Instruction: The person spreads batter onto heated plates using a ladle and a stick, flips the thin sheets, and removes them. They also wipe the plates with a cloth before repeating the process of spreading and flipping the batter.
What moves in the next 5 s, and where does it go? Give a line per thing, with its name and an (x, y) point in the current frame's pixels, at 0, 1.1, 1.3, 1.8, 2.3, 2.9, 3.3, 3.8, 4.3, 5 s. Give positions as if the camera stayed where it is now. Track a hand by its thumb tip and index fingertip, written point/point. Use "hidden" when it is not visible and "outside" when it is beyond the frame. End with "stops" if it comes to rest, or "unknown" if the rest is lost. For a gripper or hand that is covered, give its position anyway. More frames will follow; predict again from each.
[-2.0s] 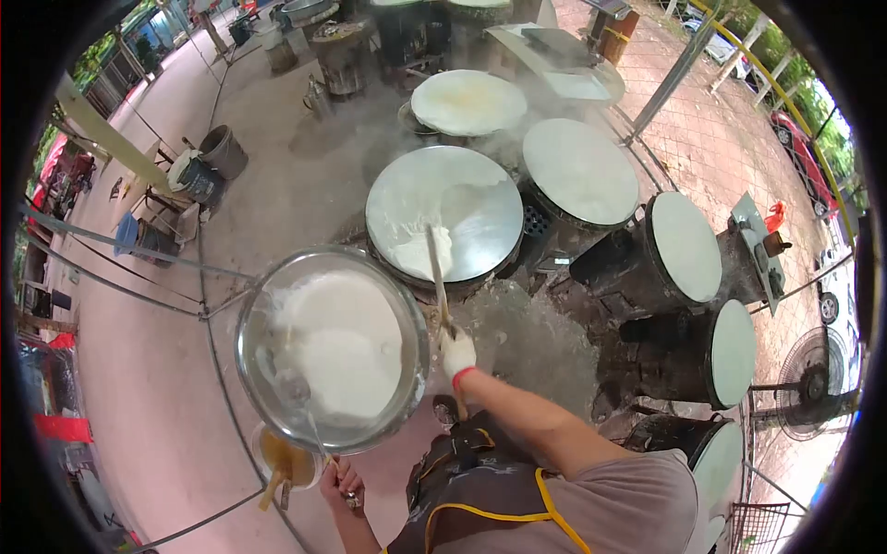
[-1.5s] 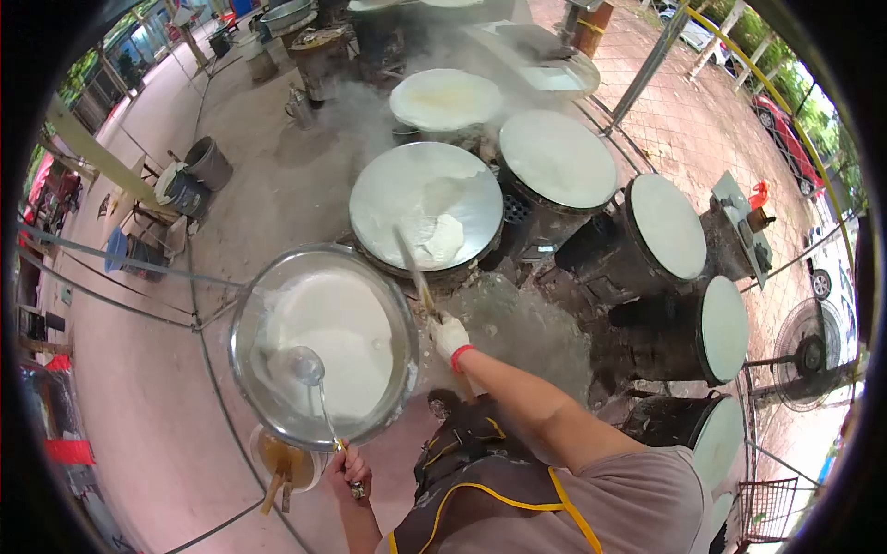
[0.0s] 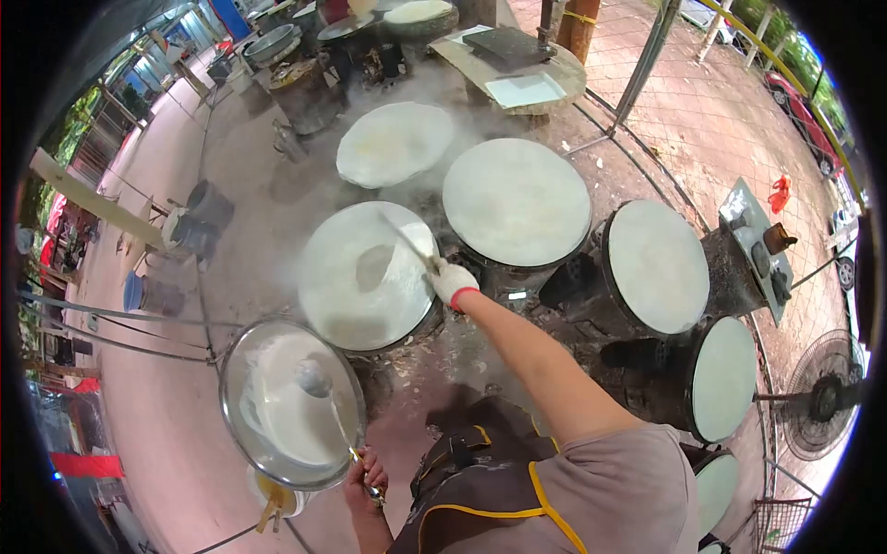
metal ladle: (340, 422) (377, 405) (382, 405) (363, 346) (318, 371) (549, 451) (670, 502) (682, 498) (675, 490) (670, 536)
long flat spreading stick with wooden handle: (424, 259) (424, 259) (421, 289) (442, 322) (407, 339) (662, 500) outside outside outside outside
thin round pancake sheet with browned centre: (715, 492) (715, 492) (715, 492) (715, 492) (715, 492) (715, 492) (695, 503) (702, 497) (703, 510) outside
left hand: (355, 461)/(359, 453) (392, 440)/(396, 437) (398, 438)/(402, 444) (394, 373)/(394, 375) (333, 411)/(334, 410) (525, 475)/(513, 481) (649, 517)/(649, 517) (666, 511)/(665, 510) (659, 498)/(657, 499) (663, 534)/(662, 538)
right hand: (432, 277)/(436, 267) (430, 265)/(432, 263) (431, 290)/(429, 286) (447, 336)/(445, 331) (420, 352)/(421, 342) (643, 509)/(638, 505) outside (707, 549)/(703, 547) outside outside

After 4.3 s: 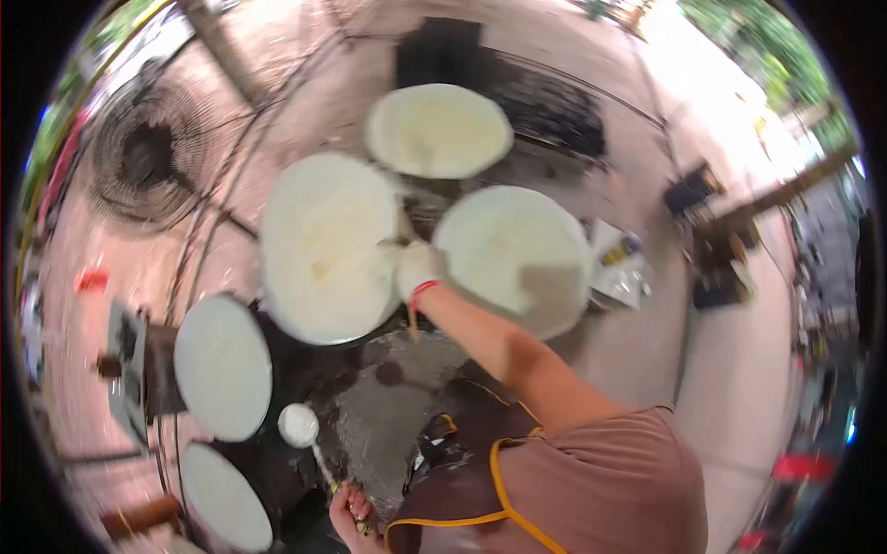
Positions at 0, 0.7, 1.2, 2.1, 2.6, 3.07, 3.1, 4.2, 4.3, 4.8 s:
metal ladle: (322, 464) (361, 424) (349, 437) (339, 428) (344, 437) (378, 551) outside outside outside hidden
long flat spreading stick with wooden handle: (407, 238) (583, 242) (577, 225) (428, 49) (420, 167) (329, 330) (328, 364) outside outside hidden
thin round pancake sheet with browned centre: (331, 249) (500, 266) (499, 265) (436, 129) stops
left hand: (341, 488)/(344, 485) (365, 448)/(367, 464) (360, 462)/(364, 459) (358, 445)/(360, 450) (368, 451)/(374, 468) (410, 553)/(414, 546) outside outside outside outside
right hand: (388, 241)/(391, 245) (585, 271)/(598, 265) (578, 259)/(589, 257) (470, 54)/(467, 43) (442, 163)/(439, 163) (365, 324)/(344, 311) (365, 356)/(342, 346) outside outside outside

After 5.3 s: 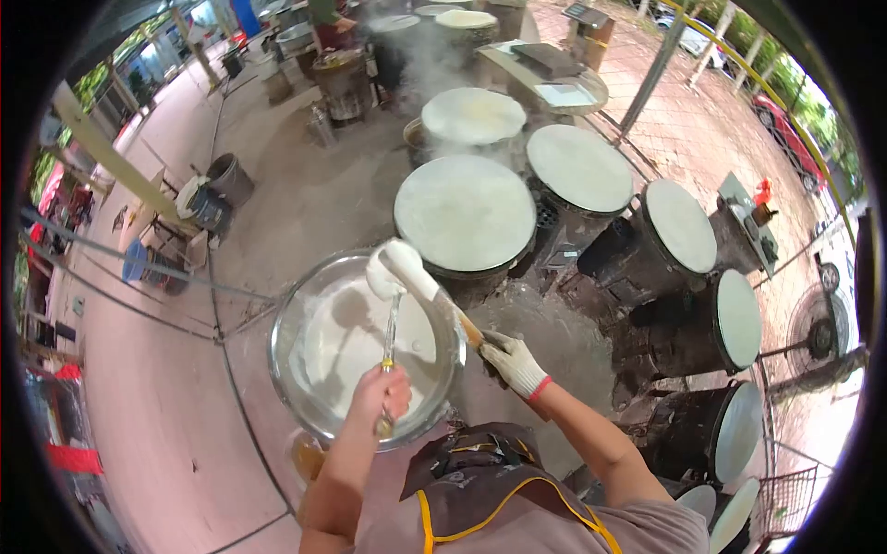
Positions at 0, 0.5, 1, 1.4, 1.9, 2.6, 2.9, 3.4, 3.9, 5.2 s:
metal ladle: (391, 332) (618, 404) (697, 536) outside (687, 548) (712, 525) (717, 515) (717, 493) (730, 480) (681, 506)
long flat spreading stick with wooden handle: (462, 321) (649, 400) outside outside outside (667, 552) (672, 549) (688, 542) outside outside
left hand: (399, 370)/(394, 377) (598, 442)/(596, 440) (684, 539)/(685, 540) outside (685, 531)/(690, 530) (714, 500)/(718, 504) (722, 483)/(726, 495) (720, 460)/(726, 472) (716, 479)/(716, 477) (664, 504)/(671, 501)
right hand: (486, 347)/(479, 335) (645, 441)/(641, 426) outside outside outside (666, 549)/(663, 548) (672, 547)/(669, 548) (682, 546)/(679, 543) outside outside

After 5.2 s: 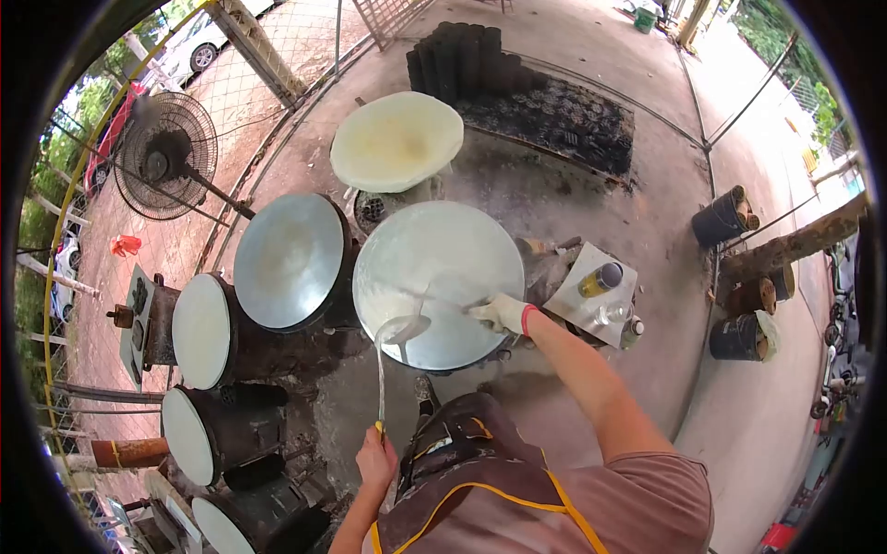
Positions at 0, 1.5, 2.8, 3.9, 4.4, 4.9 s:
metal ladle: (381, 381) (251, 447) (378, 454) (389, 439) (392, 407) (412, 371)
long flat spreading stick with wooden handle: (468, 309) (390, 382) (490, 374) (488, 330) (494, 319) (469, 371)
left hand: (385, 440)/(377, 434) (268, 485)/(268, 476) (388, 495)/(391, 484) (387, 473)/(392, 470) (403, 444)/(402, 445) (425, 401)/(423, 402)
right hand: (475, 312)/(473, 313) (393, 393)/(401, 389) (501, 396)/(505, 387) (497, 349)/(497, 336) (497, 333)/(496, 327) (482, 385)/(479, 380)

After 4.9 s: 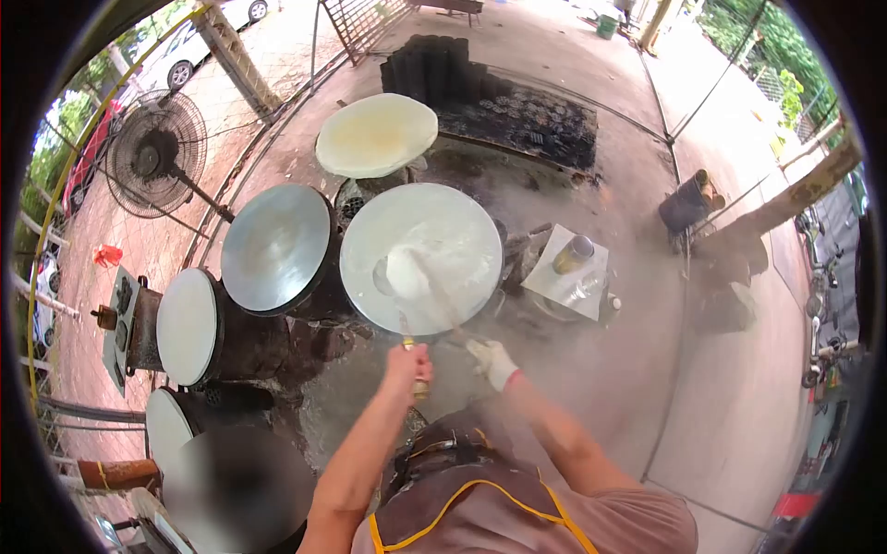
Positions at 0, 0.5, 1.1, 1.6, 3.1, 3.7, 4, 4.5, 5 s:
metal ladle: (403, 321) (352, 327) (266, 230) (248, 224) (195, 271) (168, 312) (174, 342) (181, 357) (178, 366)
long flat spreading stick with wooden handle: (457, 330) (469, 301) (313, 246) (311, 258) (260, 247) (260, 241) (281, 215) (285, 219) (290, 265)
left hand: (419, 350)/(416, 353) (356, 351)/(357, 358) (263, 264)/(259, 260) (235, 257)/(234, 248) (191, 313)/(188, 300) (180, 334)/(182, 331) (187, 360)/(189, 358) (196, 375)/(197, 372) (192, 392)/(194, 387)
right hand: (471, 341)/(467, 339) (470, 319)/(467, 315) (310, 268)/(319, 261) (299, 268)/(308, 263) (265, 247)/(269, 247) (270, 240)/(277, 247) (282, 220)/(289, 227) (285, 221)/(289, 227) (298, 261)/(303, 265)

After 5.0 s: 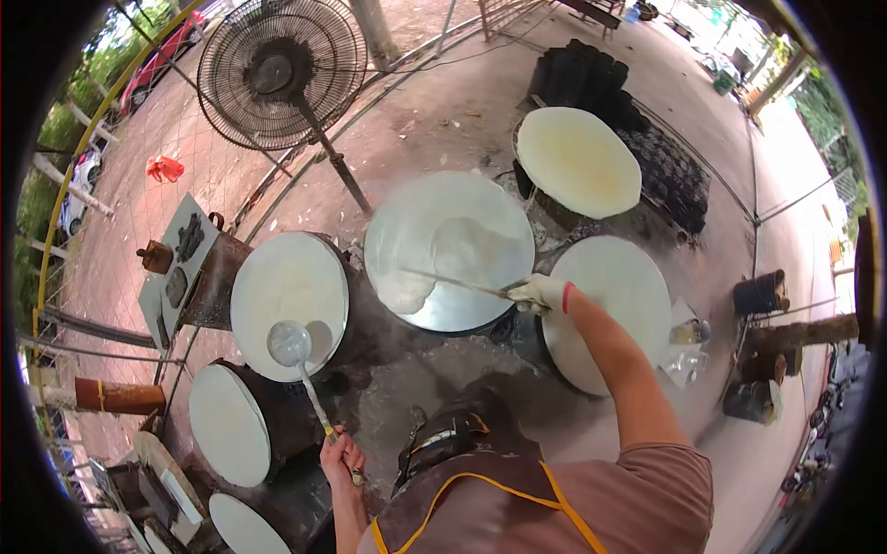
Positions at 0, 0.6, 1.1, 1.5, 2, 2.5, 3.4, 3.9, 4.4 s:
metal ladle: (313, 397) (267, 432) (276, 433) (307, 439) (388, 427) (390, 411) (385, 390) (417, 396) (406, 347)
long flat spreading stick with wooden handle: (492, 292) (403, 353) (415, 353) (458, 361) (512, 343) (514, 348) (504, 323) (512, 270) (490, 304)
left hand: (340, 438)/(339, 429) (280, 471)/(284, 463) (284, 473)/(289, 461) (318, 477)/(325, 469) (399, 473)/(406, 459) (402, 463)/(407, 446) (385, 441)/(390, 430) (418, 439)/(421, 431) (424, 382)/(420, 386)
right hand: (510, 295)/(505, 296) (390, 363)/(398, 359) (418, 363)/(422, 361) (452, 376)/(451, 378) (513, 362)/(511, 359) (523, 371)/(526, 360) (498, 319)/(502, 317) (509, 286)/(508, 280) (500, 316)/(494, 311)

